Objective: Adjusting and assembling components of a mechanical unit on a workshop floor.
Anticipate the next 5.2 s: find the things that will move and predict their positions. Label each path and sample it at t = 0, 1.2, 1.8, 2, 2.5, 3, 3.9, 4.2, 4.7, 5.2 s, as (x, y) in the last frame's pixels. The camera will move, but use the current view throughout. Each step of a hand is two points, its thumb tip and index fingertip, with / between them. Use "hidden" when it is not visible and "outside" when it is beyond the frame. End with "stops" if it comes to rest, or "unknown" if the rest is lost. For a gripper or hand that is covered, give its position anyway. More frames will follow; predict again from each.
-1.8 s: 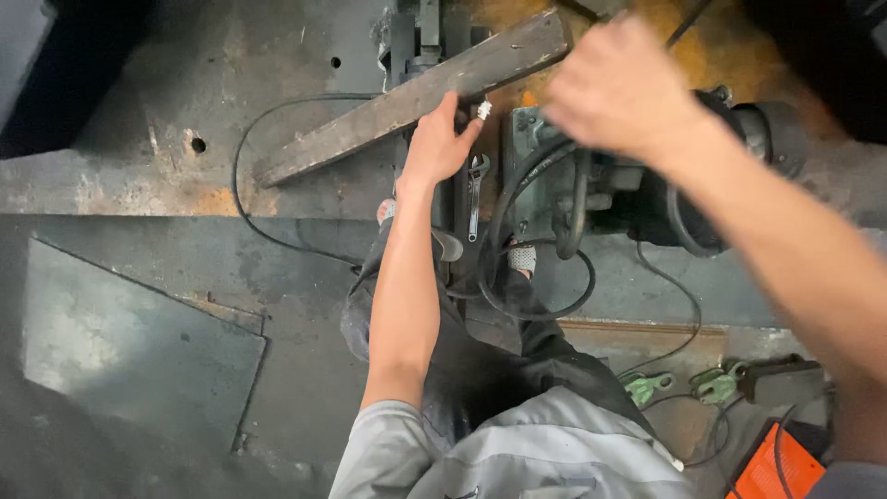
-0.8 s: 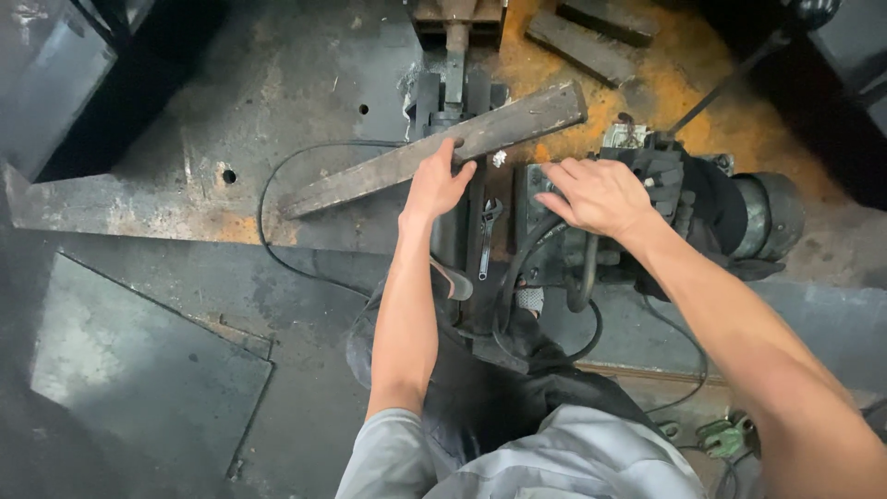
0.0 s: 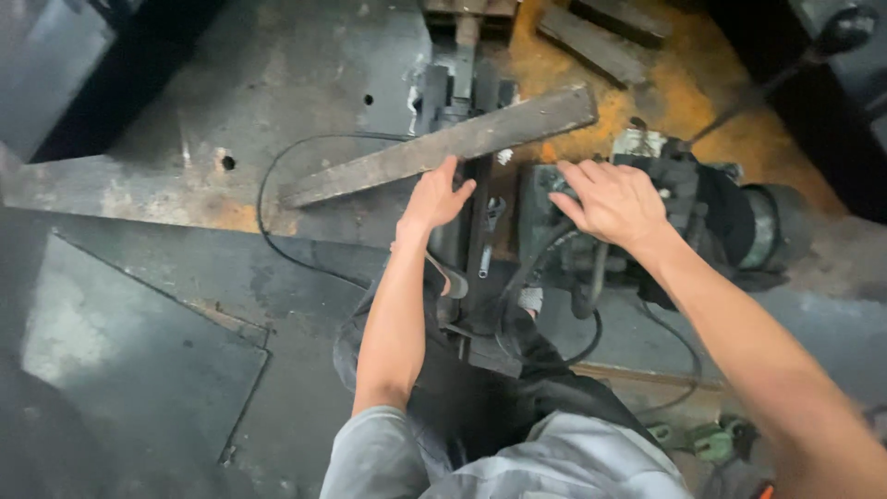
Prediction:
right hand: (554, 195)/(561, 162) (554, 179)/(565, 149) (547, 181)/(565, 156) (545, 182)/(565, 158) (541, 184)/(565, 165) (541, 188)/(561, 164) (545, 190)/(570, 175) (549, 188)/(575, 178) stops

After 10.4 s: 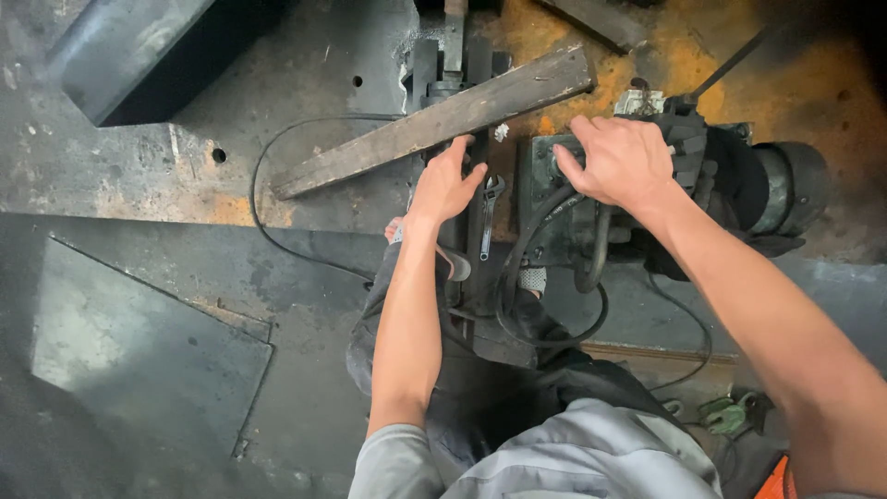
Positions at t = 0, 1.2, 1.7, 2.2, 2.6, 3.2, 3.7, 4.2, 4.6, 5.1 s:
left hand: (478, 166)/(470, 140) (482, 166)/(472, 139) (484, 166)/(474, 138) (488, 166)/(478, 139) (488, 166)/(478, 138) (493, 163)/(480, 134) (517, 158)/(503, 128) (505, 162)/(492, 141) (496, 155)/(482, 130) (498, 160)/(486, 133)
right hand: (558, 150)/(588, 141) (560, 152)/(589, 140) (559, 151)/(589, 141) (560, 151)/(590, 142) (561, 150)/(594, 137) (575, 140)/(606, 135) (603, 119)/(600, 103) (578, 143)/(595, 114) (569, 131)/(598, 123) (561, 142)/(594, 132)

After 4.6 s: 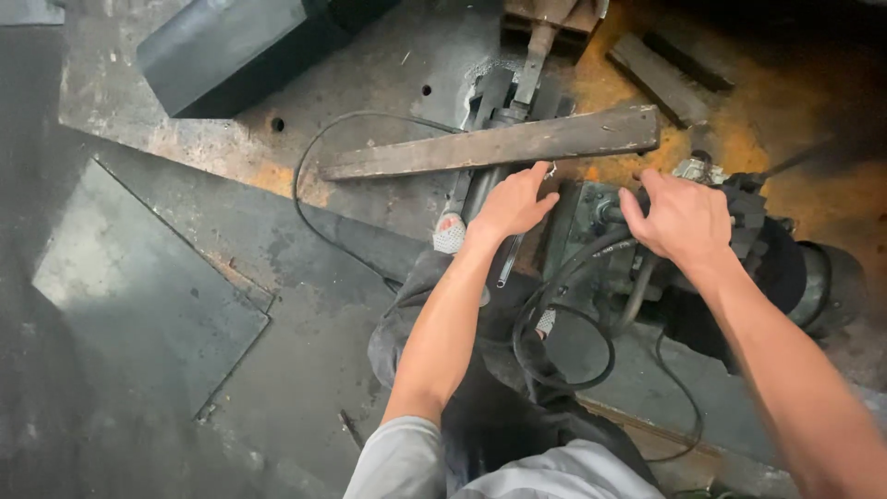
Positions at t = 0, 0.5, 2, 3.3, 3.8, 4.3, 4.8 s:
right hand: (629, 192)/(657, 191) (618, 200)/(649, 199) (614, 203)/(642, 199) (628, 199)/(654, 197) stops

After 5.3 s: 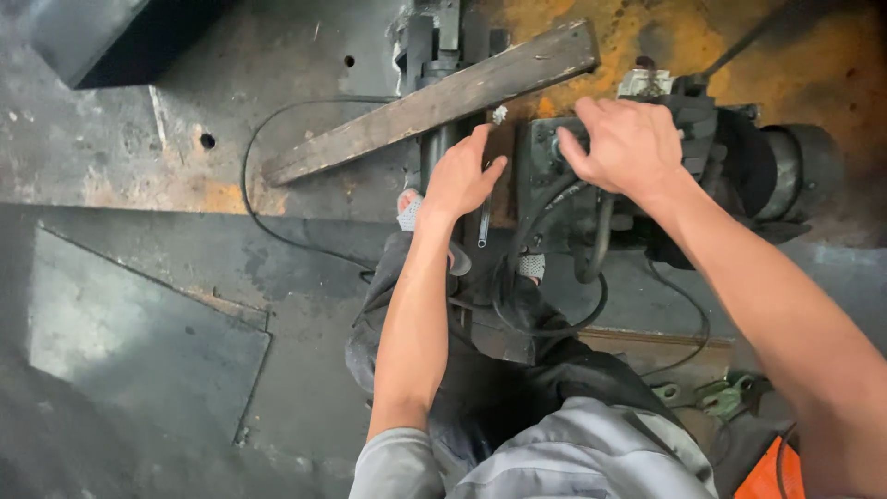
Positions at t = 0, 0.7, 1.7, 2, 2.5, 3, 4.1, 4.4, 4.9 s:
right hand: (567, 130)/(594, 121) (563, 134)/(590, 125) (560, 135)/(586, 129) (562, 136)/(587, 124) (563, 140)/(587, 126) (565, 135)/(590, 126) (562, 145)/(591, 130) (556, 147)/(580, 128) (547, 143)/(576, 133)

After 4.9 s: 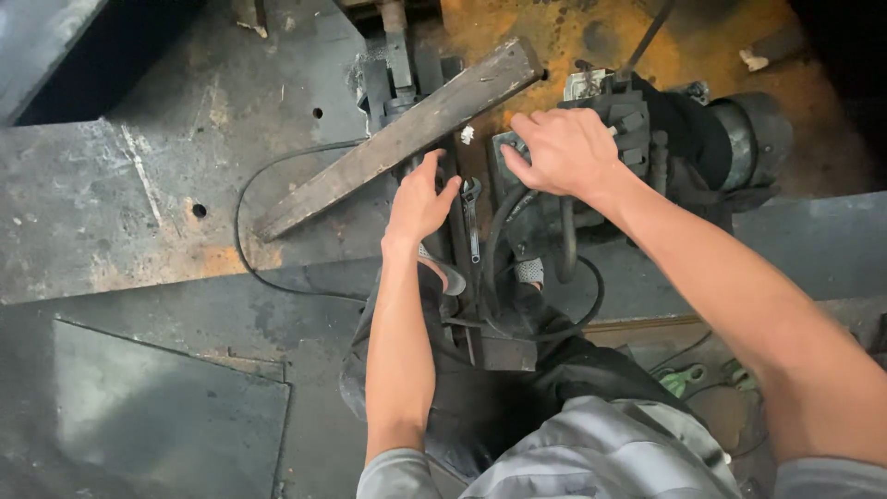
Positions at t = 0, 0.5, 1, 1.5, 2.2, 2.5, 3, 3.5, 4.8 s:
left hand: (454, 180)/(441, 154) (454, 187)/(441, 157) (466, 188)/(455, 160) (470, 185)/(460, 159) (457, 191)/(444, 160) (451, 192)/(439, 162) (457, 193)/(448, 164) stops
right hand: (504, 149)/(531, 136) (505, 151)/(527, 135) (498, 161)/(519, 145) (491, 163)/(510, 144) (493, 156)/(516, 144) (499, 154)/(522, 139) (511, 155)/(532, 146) (497, 160)/(509, 139) (494, 165)/(512, 147)

